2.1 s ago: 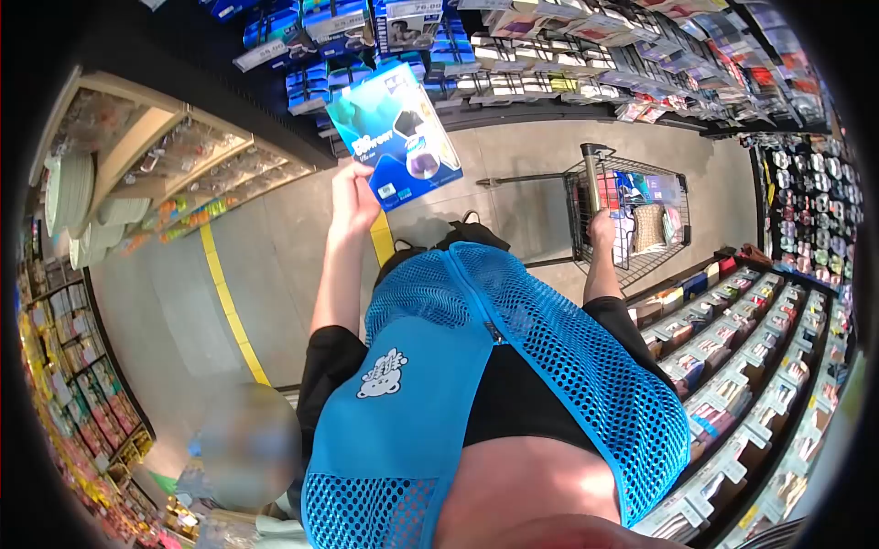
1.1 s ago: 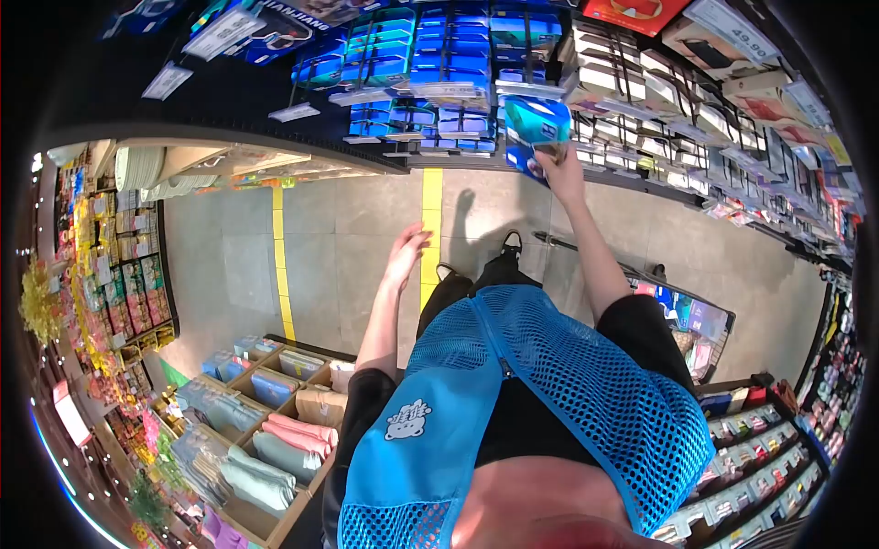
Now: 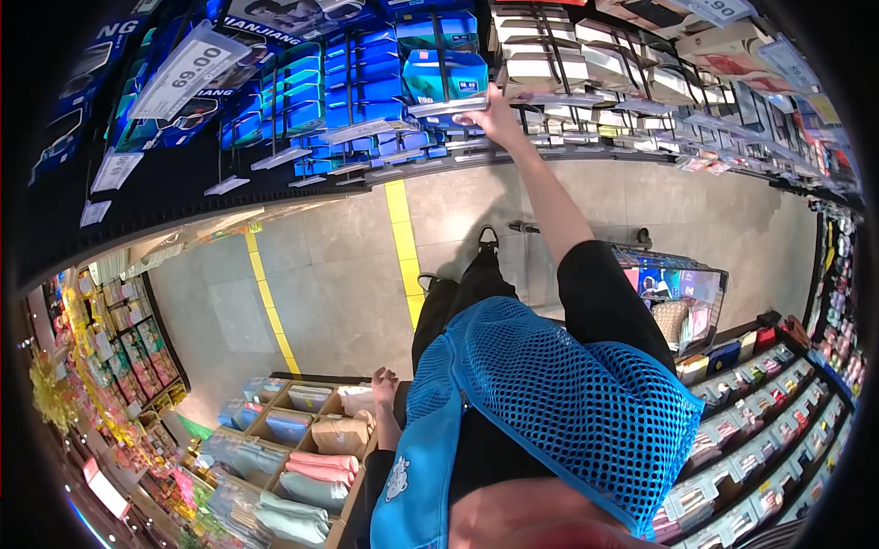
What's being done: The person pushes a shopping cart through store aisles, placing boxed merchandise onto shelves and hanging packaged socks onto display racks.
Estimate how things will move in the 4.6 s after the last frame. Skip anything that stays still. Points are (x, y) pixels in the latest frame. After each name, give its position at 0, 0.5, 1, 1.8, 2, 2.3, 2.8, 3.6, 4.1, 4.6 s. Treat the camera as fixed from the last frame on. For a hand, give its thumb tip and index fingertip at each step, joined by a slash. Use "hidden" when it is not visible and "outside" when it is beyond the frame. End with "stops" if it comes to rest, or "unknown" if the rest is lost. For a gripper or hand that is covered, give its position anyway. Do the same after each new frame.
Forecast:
blue Pro Comfort underwear box: (446, 86) (447, 131) (443, 111) (441, 68) (443, 51) (451, 47) (451, 47) hidden hidden hidden
wire shopping cart: (669, 302) (669, 302) (669, 302) (669, 302) (669, 302) (669, 302) (643, 313) (665, 302) (708, 303) (734, 293)
left hand: (389, 371)/(385, 367) (386, 370)/(383, 366) (400, 372)/(394, 364) (408, 370)/(404, 366) (402, 372)/(399, 366) (384, 356)/(380, 350) (421, 297)/(422, 287) (640, 313)/(635, 299) (699, 313)/(692, 303) (755, 278)/(768, 273)
right hand: (462, 110)/(469, 95) (477, 150)/(482, 133) (477, 129)/(481, 102) (458, 81)/(479, 61) (453, 69)/(479, 54) (482, 146)/(502, 124) (573, 398)/(572, 399) (626, 395)/(613, 397) (680, 374)/(668, 380) (713, 373)/(707, 375)

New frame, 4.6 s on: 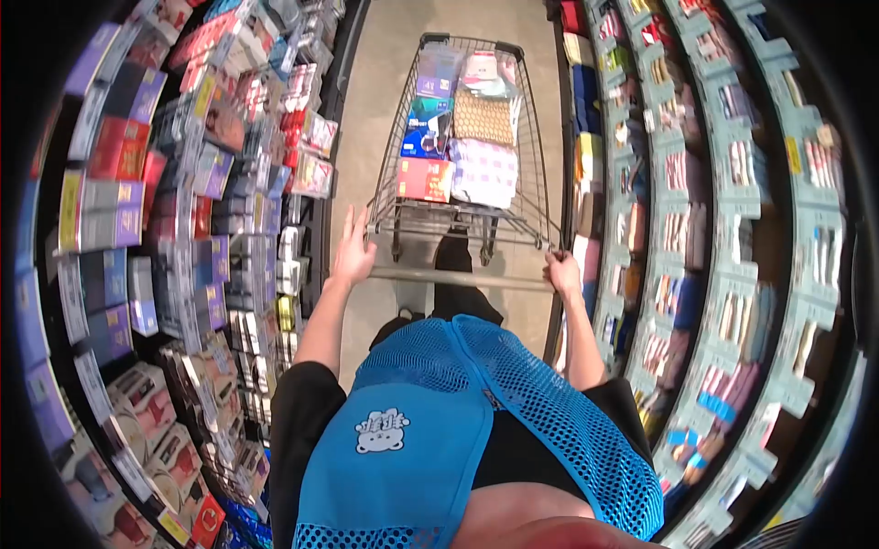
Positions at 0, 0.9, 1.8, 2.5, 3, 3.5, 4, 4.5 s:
wire shopping cart: (461, 148) outside outside outside outside outside outside outside
left hand: (368, 242)/(361, 205) (418, 19)/(405, 4) outside outside outside outside outside outside
right hand: (546, 254)/(552, 256) (562, 43)/(566, 47) outside outside outside outside outside outside

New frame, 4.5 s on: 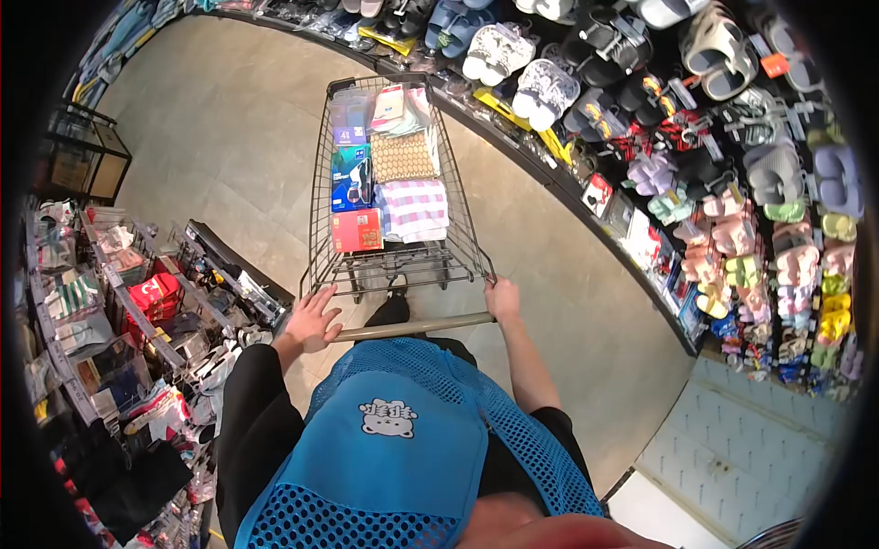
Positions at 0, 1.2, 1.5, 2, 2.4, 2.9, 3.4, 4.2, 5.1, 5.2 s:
wire shopping cart: (387, 185) (307, 141) (277, 139) (233, 137) (204, 140) (177, 147) (176, 149) (158, 154) (159, 142) (159, 142)
pink sock pack with red label: (389, 106) (389, 106) (389, 106) (389, 106) (389, 106) (389, 106) (389, 106) (131, 150) (112, 200) (117, 204)
bunch of mint green sock packs: hidden hidden hidden hidden hidden hidden hidden (136, 136) (105, 191) (109, 196)
left hand: (338, 326)/(338, 308) (351, 220)/(340, 230) (319, 203)/(311, 212) (254, 179)/(251, 185) (213, 167)/(200, 176) (184, 166)/(183, 168) (177, 171)/(176, 169) (173, 172)/(175, 170) (112, 202)/(113, 213) (113, 207)/(115, 219)
right hand: (489, 281)/(489, 278) (417, 95)/(422, 96) (380, 81)/(383, 79) (309, 63)/(313, 63) (261, 64)/(265, 63) (215, 58)/(216, 56) (154, 109)/(159, 99) (133, 143)/(143, 137) (101, 149)/(101, 163) (105, 187)/(111, 200)

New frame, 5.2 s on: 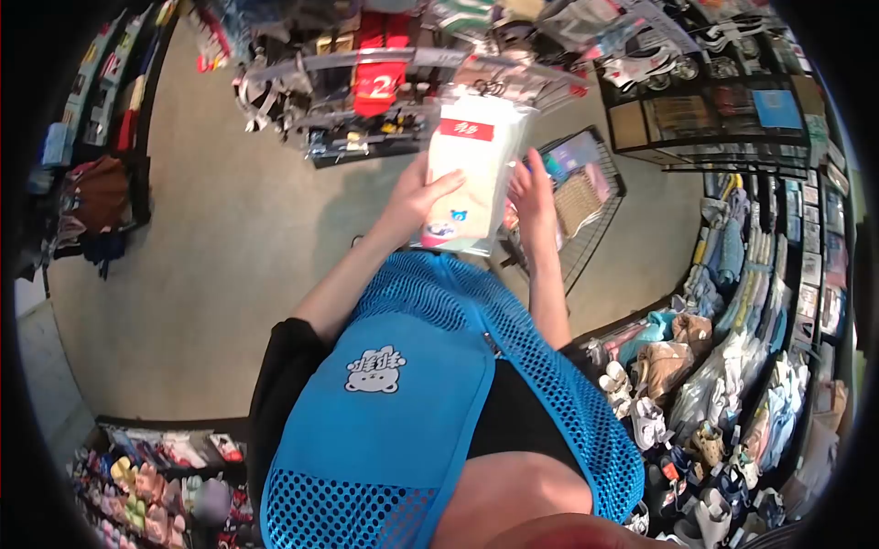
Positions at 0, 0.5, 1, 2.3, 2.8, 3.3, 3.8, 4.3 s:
pink sock pack with red label: (464, 178) (456, 226) (493, 262) (390, 282) (387, 267) (495, 232) (463, 245) (433, 269)
bunch of mint green sock packs: (494, 176) (442, 212) (490, 239) (353, 271) (351, 255) (441, 237) (426, 235) (365, 236)
left hand: (461, 173)/(460, 152) (439, 212)/(429, 201) (486, 248)/(484, 243) (343, 278)/(355, 264) (345, 269)/(361, 237) (430, 229)/(425, 204) (437, 249)/(402, 203) (357, 246)/(351, 210)
right hand: (533, 173)/(526, 150) (475, 217)/(469, 200) (513, 259)/(508, 243) (396, 277)/(391, 253) (417, 262)/(403, 238) (524, 230)/(519, 211) (489, 243)/(477, 223) (451, 261)/(439, 240)

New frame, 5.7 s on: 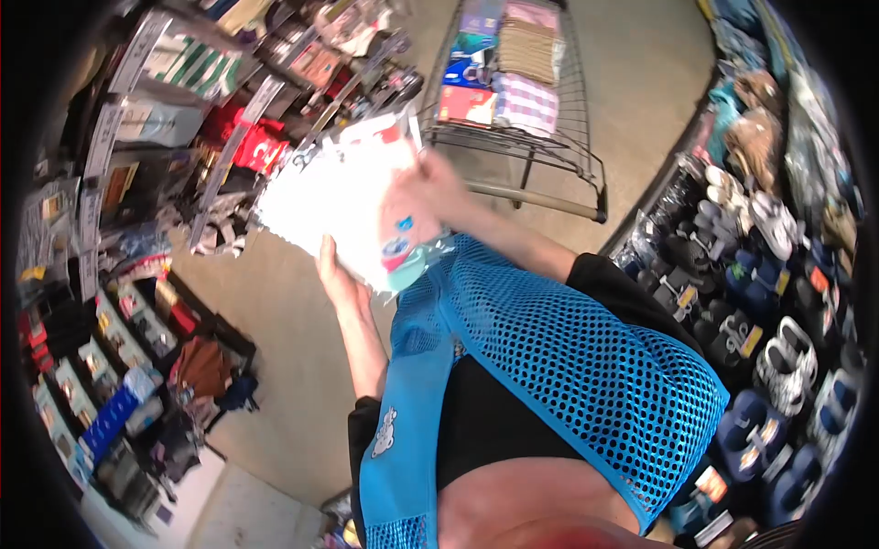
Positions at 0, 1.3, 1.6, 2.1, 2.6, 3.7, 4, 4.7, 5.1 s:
pink sock pack with red label: (398, 199) (355, 135) (358, 115) (355, 84) (333, 65) (329, 75) (324, 71) (314, 68) (314, 68)
bunch of mint green sock packs: (330, 213) (278, 326) (280, 329) (301, 306) (319, 286) (344, 294) (343, 286) (332, 249) (308, 269)
left hand: (326, 235)/(332, 218) (264, 339)/(269, 322) (266, 343)/(272, 324) (284, 322)/(292, 306) (302, 300)/(310, 287) (329, 307)/(336, 297) (331, 295)/(333, 287) (317, 262)/(316, 259) (290, 294)/(288, 277)
right hand: (395, 169)/(388, 147) (364, 122)/(366, 118) (372, 99)/(374, 96) (357, 66)/(356, 67) (338, 50)/(335, 48) (331, 59)/(332, 57) (326, 54)/(325, 52) (391, 56)/(393, 53) (316, 261)/(312, 235)

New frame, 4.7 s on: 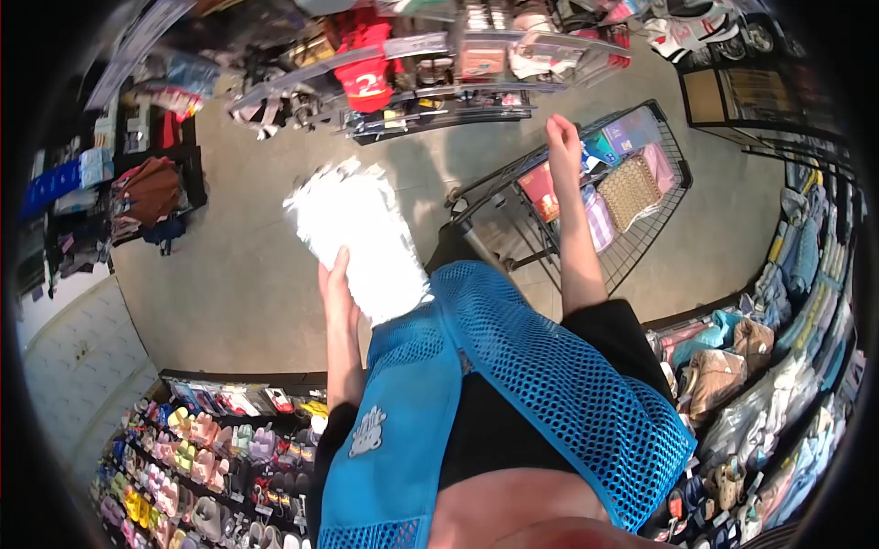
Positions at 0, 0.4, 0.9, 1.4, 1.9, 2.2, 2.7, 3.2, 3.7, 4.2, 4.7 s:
bunch of mint green sock packs: (363, 242) (333, 250) (308, 298) (337, 267) (431, 189) (445, 208) (397, 245) (355, 336) (358, 333) (435, 176) (428, 80)
left hand: (344, 248)/(340, 234) (301, 261)/(307, 238) (279, 300)/(306, 280) (278, 263)/(314, 233) (358, 197)/(413, 190) (370, 220)/(416, 200) (340, 263)/(363, 247) (278, 298)/(302, 253) (315, 301)/(344, 239) (319, 252)/(324, 241) (362, 387)/(368, 397)
right hand: (551, 123)/(552, 117) (348, 256)/(357, 220) (308, 321)/(318, 279) (351, 264)/(353, 226) (447, 202)/(455, 162) (454, 240)/(454, 193) (391, 265)/(397, 231) (373, 340)/(352, 296) (383, 338)/(349, 296) (431, 179)/(432, 159) (424, 79)/(425, 66)

